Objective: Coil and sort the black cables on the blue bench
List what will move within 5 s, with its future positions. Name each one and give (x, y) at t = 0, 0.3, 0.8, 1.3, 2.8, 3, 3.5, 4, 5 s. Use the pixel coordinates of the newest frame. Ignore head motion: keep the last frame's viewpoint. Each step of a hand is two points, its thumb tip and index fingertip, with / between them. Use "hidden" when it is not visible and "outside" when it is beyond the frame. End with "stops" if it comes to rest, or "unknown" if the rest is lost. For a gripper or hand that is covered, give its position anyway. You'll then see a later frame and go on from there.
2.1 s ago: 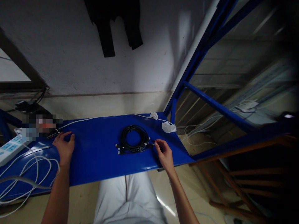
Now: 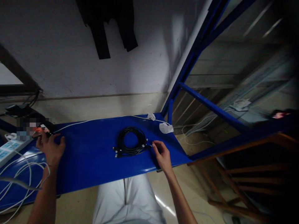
coiled black cable: (131, 141) (131, 141) (131, 141) (131, 141) (131, 141) (131, 141) (132, 138) (103, 143) (103, 142)
left hand: (65, 137)/(62, 134) (68, 138)/(65, 137) (66, 139)/(64, 138) (67, 139)/(65, 139) (67, 139)/(66, 138) (68, 140)/(66, 138) (72, 139)/(71, 137) (80, 134)/(98, 130) (104, 130)/(104, 129)
right hand: (153, 145)/(153, 142) (153, 144)/(153, 142) (153, 144)/(153, 142) (154, 144)/(154, 141) (136, 147)/(138, 144) (137, 147)/(138, 144) (139, 135)/(145, 135) (112, 153)/(109, 154) (103, 161)/(106, 152)

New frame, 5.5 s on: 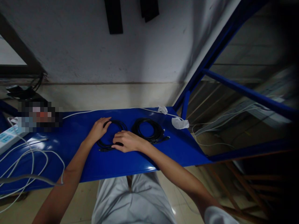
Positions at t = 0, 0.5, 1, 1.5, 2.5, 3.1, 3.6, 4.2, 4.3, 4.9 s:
left hand: (111, 122)/(113, 118) (110, 122)/(113, 118) (110, 122)/(109, 119) (109, 121)/(108, 122) (80, 115)/(77, 118) (82, 115)/(79, 117) (109, 118)/(108, 118) (116, 123)/(116, 122) (109, 118)/(109, 117) (81, 116)/(69, 115)
right hand: (113, 147)/(115, 144) (115, 145)/(119, 140) (115, 140)/(117, 139) (114, 142)/(117, 140) (115, 141)/(118, 140) (115, 141)/(117, 140) (118, 125)/(117, 123) (122, 121)/(120, 124) (123, 119)/(121, 123) (124, 118)/(124, 120)

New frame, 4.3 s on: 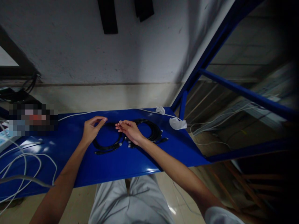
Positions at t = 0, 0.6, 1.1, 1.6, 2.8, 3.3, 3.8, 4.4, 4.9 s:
coiled black cable: (145, 131) (145, 131) (145, 131) (145, 131) (145, 131) (145, 131) (145, 131) (145, 131) (152, 125)
left hand: (105, 119)/(105, 119) (77, 118)/(63, 118) (74, 119)/(64, 119) (86, 118)/(80, 115) (109, 125)/(111, 120) (106, 126)/(110, 125) (107, 125)/(109, 122) (108, 127)/(109, 125) (107, 129)/(109, 128)
right hand: (120, 121)/(118, 125) (121, 119)/(121, 121) (123, 120)/(122, 118) (122, 118)/(122, 117) (138, 130)/(138, 123) (143, 144)/(142, 138) (152, 147)/(149, 138) (154, 146)/(152, 142) (158, 139)/(155, 135)

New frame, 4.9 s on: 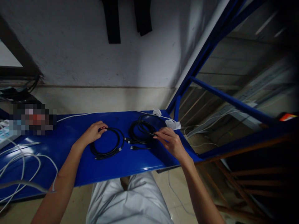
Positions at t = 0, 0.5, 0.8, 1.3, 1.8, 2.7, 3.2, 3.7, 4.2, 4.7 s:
coiled black cable: (149, 126) (125, 114) (118, 117) (120, 118) (120, 119) (119, 120) (118, 121) (118, 120) (117, 120) (115, 121)
left hand: (107, 129)/(108, 129) (109, 126)/(105, 115) (114, 126)/(114, 121) (118, 127)/(119, 127) (98, 116)/(98, 116) unknown
right hand: (155, 137)/(153, 134) (128, 125)/(126, 123) (120, 127)/(118, 125) (123, 129)/(120, 128) (122, 129)/(120, 127) (122, 130)/(119, 128) (121, 130)/(119, 128) (121, 131)/(118, 129) (120, 132)/(118, 130) (121, 132)/(117, 132)

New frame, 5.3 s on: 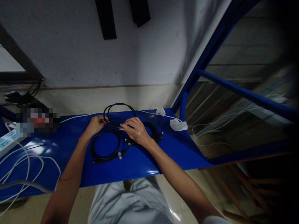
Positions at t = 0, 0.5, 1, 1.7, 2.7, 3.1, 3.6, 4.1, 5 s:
coiled black cable: (120, 116) (124, 113) (126, 111) (106, 145) stops
coiled black cable: (146, 133) (146, 133) (146, 133) (146, 133) (146, 133) (146, 133) (144, 132) (145, 124) (118, 128)
left hand: (109, 120)/(110, 121) (121, 131)/(120, 131) (131, 141)/(133, 140) (96, 164)/(98, 162) (110, 137)/(111, 133) (111, 121)/(112, 120) (109, 123)/(111, 121) (110, 123)/(112, 121) (106, 117)/(108, 116)
right hand: (124, 129)/(119, 126) (126, 126)/(122, 122) (127, 126)/(123, 122) (105, 161)/(103, 158) (147, 147)/(144, 141) (146, 147)/(142, 141) (142, 140)/(145, 142) (141, 134)/(144, 135) (116, 141)/(122, 139)

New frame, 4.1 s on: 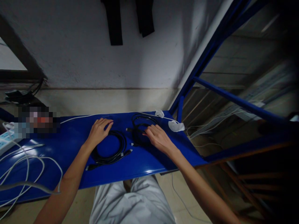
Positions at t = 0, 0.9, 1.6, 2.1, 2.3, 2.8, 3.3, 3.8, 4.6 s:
coiled black cable: (146, 125) (120, 128) (123, 129) (126, 126) (126, 126) (125, 125) (122, 121) (109, 140) (107, 144)
left hand: (113, 124)/(114, 122) (110, 118)/(110, 117) (110, 119)/(109, 120) (107, 120)/(106, 120) (108, 118)/(108, 117) (118, 128)/(117, 117) (116, 126)/(113, 114) (102, 140)/(99, 134) (98, 118)/(98, 118)
right hand: (144, 134)/(146, 135) (119, 141)/(125, 139) (123, 138)/(125, 138) (124, 135)/(127, 135) (125, 134)/(126, 134) (126, 133)/(123, 133) (127, 126)/(134, 109) (122, 139)/(118, 125) (140, 118)/(137, 115)

